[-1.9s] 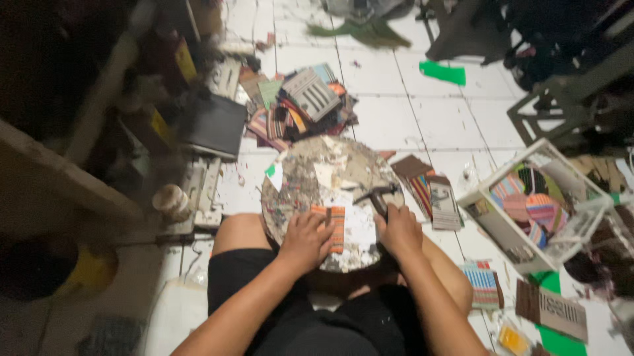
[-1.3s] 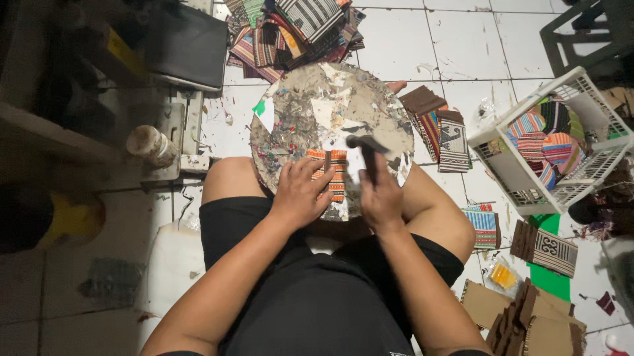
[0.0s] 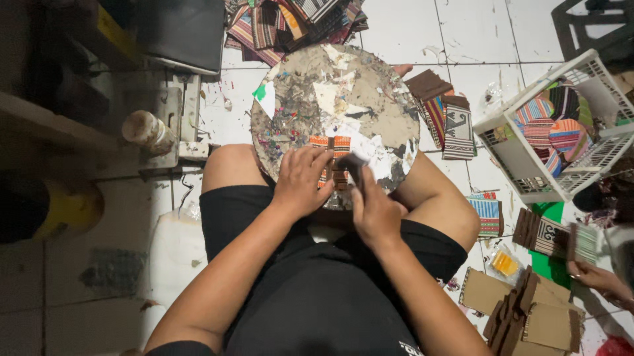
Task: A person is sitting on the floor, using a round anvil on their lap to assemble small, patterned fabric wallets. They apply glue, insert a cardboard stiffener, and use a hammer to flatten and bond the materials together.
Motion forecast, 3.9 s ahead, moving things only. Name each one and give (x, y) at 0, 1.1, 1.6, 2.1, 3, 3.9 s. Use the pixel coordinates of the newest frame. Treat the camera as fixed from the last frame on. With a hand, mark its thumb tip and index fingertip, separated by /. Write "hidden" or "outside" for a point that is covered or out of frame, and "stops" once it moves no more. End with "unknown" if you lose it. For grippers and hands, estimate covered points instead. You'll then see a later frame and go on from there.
claw hammer with wooden handle: (356, 171) (379, 174) (390, 151) stops
orange striped fabric wallet piece: (330, 161) (328, 163) (333, 160) (356, 180) stops
left hand: (332, 185)/(330, 153) (319, 178)/(326, 144) (329, 159)/(324, 148) (324, 174)/(321, 151) (321, 180)/(319, 191) (317, 165)/(322, 177)
right hand: (352, 192)/(362, 166) (373, 191)/(385, 173) (383, 164)/(396, 149) (381, 169)/(380, 159) (389, 174)/(384, 185) (390, 164)/(381, 176)

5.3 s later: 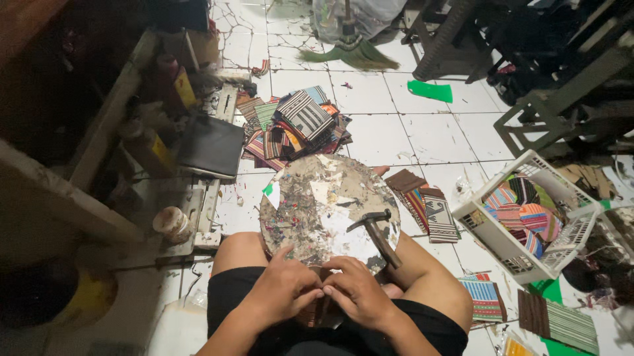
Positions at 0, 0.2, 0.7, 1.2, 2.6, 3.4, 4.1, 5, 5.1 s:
claw hammer with wooden handle: (375, 233) (375, 233) (375, 233) (375, 233) (378, 210) (373, 225) (372, 231) stops
orange striped fabric wallet piece: (320, 302) (320, 310) (309, 293) (328, 251) (299, 106) stops
black-and-white patterned fabric wallet piece: (440, 216) (440, 216) (440, 216) (440, 216) (440, 216) (440, 216) (440, 213) (429, 219) (425, 219)
left hand: (322, 293)/(316, 289) (329, 294)/(319, 296) (291, 251)/(293, 250) (297, 269)/(298, 257) (261, 253)/(255, 230) (262, 249)/(257, 235) (249, 243)/(248, 231) (246, 246)/(240, 238) (251, 245)/(240, 240)
right hand: (327, 287)/(326, 288) (333, 289)/(330, 293) (339, 317)/(326, 271) (362, 250)/(358, 242) (369, 202)/(376, 189) (365, 227)/(381, 206) (429, 226)/(441, 228) (430, 226)/(441, 233) (430, 222)/(434, 228)

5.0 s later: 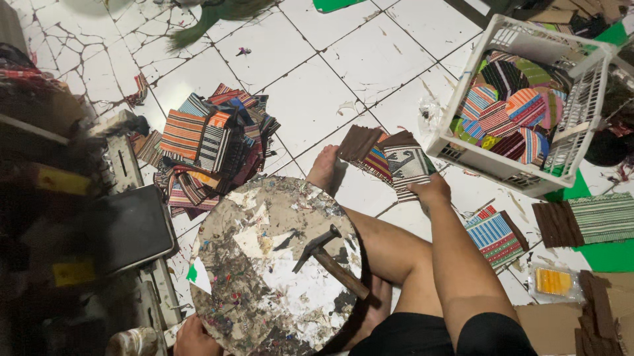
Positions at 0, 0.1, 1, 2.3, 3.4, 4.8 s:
claw hammer with wooden handle: (329, 263) (329, 263) (329, 263) (357, 248) (321, 301) (336, 234)
black-and-white patterned fabric wallet piece: (407, 169) (402, 173) (411, 193) (303, 312) (271, 299) (283, 288)
left hand: (218, 324)/(210, 316) (220, 324)/(210, 320) (195, 341)/(185, 330) (269, 321)/(265, 302) (296, 328)/(282, 297) (256, 304)/(228, 284)
right hand: (408, 185)/(426, 182) (406, 181)/(415, 182) (424, 206)/(409, 190) (354, 257)/(364, 247) (330, 309)/(324, 289) (342, 247)/(342, 224)

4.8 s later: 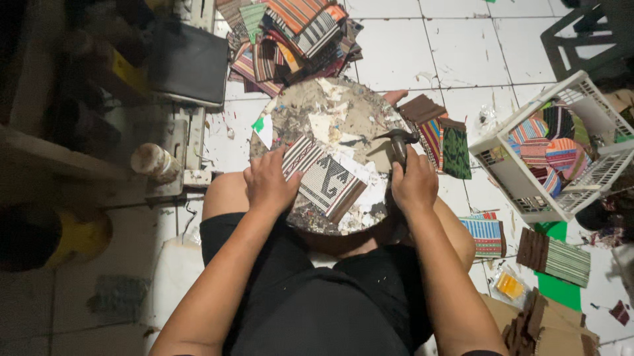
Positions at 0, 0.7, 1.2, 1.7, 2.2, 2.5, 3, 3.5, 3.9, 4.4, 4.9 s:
black-and-white patterned fabric wallet piece: (323, 178) (331, 173) (339, 192) (323, 180) (336, 189) (339, 188) (337, 192) (331, 191) (332, 191) (334, 188) (338, 192)
left hand: (300, 176)/(285, 147) (342, 187)/(353, 176) (364, 244)/(356, 238) (299, 187)/(298, 174) (323, 191)/(319, 172) (329, 190)/(327, 170) (327, 196)/(327, 174) (327, 195)/(326, 172) (328, 196)/(330, 173) (328, 211)/(328, 173) (329, 212)/(329, 172)
right hand: (396, 165)/(409, 147) (353, 185)/(344, 174) (354, 192)/(349, 188) (348, 179)/(348, 174) (345, 185)/(352, 169) (358, 190)/(372, 161) (353, 195)/(362, 169) (331, 192)/(331, 176) (331, 205)/(333, 177) (331, 201)/(348, 169) (356, 196)/(366, 189)

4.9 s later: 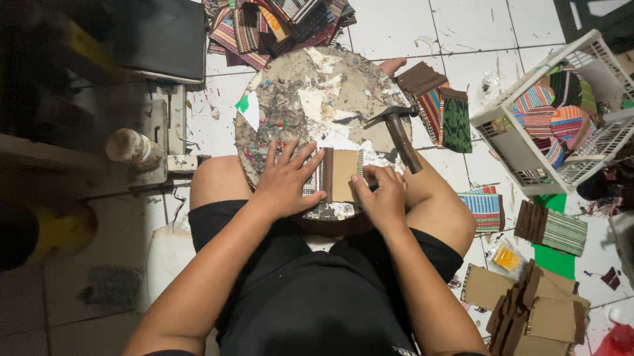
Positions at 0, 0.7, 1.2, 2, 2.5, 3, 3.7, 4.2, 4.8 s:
right hand: (352, 178)/(362, 170) (337, 177)/(336, 161) (339, 179)/(335, 160) (339, 179)/(336, 161) (338, 179)/(335, 160) (338, 179)/(335, 160) (335, 181)/(331, 151) (339, 179)/(335, 160) (336, 193)/(332, 182)

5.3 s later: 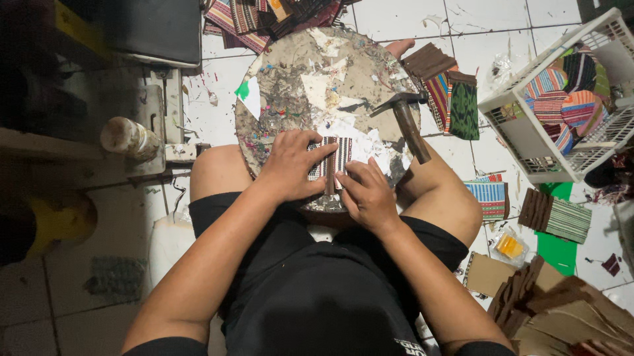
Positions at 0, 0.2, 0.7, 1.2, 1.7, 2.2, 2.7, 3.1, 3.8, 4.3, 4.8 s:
left hand: (322, 182)/(333, 149) (324, 180)/(334, 150) (327, 182)/(334, 149) (328, 183)/(334, 149) (327, 184)/(334, 150) (327, 187)/(337, 148) (329, 189)/(340, 155) (329, 190)/(340, 155) (328, 192)/(341, 155) (327, 193)/(341, 155) (336, 179)/(342, 154)
right hand: (343, 188)/(336, 176) (344, 182)/(343, 174) (338, 170)/(336, 162) (387, 153)/(380, 161) (344, 191)/(336, 176) (343, 190)/(336, 175) (344, 189)/(338, 174) (340, 191)/(337, 176) (338, 194)/(335, 177) (347, 201)/(333, 186) (346, 201)/(336, 190)

